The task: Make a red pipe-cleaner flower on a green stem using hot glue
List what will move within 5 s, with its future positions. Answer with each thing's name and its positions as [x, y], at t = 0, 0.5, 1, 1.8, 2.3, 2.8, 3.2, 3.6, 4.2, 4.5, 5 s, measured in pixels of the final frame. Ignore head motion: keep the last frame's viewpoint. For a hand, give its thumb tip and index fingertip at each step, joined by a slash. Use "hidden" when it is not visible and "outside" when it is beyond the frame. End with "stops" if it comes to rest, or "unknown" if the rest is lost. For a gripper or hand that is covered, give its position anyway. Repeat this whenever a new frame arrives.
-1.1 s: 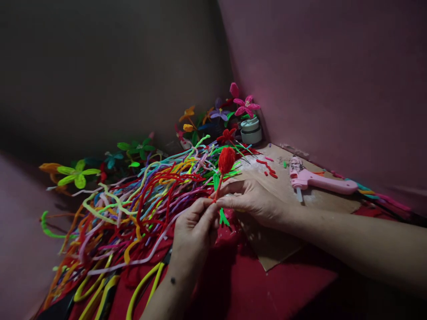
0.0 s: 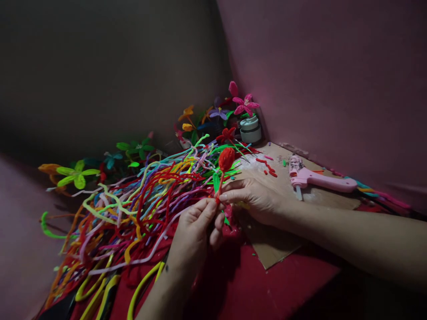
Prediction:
left hand: [219, 202]/[222, 209] [218, 203]/[218, 208] [218, 201]/[217, 210] [223, 212]/[224, 209] [219, 202]/[219, 212] [213, 198]/[221, 206] [223, 208]/[220, 202] [219, 204]/[218, 205] [216, 203]/[218, 208] [218, 203]/[217, 212] [217, 210]/[220, 208]
right hand: [221, 201]/[223, 201] [218, 203]/[216, 202] [220, 204]/[216, 200] [218, 202]/[221, 205] [217, 203]/[218, 203] [220, 198]/[221, 201] [219, 198]/[220, 199] [215, 201]/[212, 201] [217, 204]/[216, 204] stops

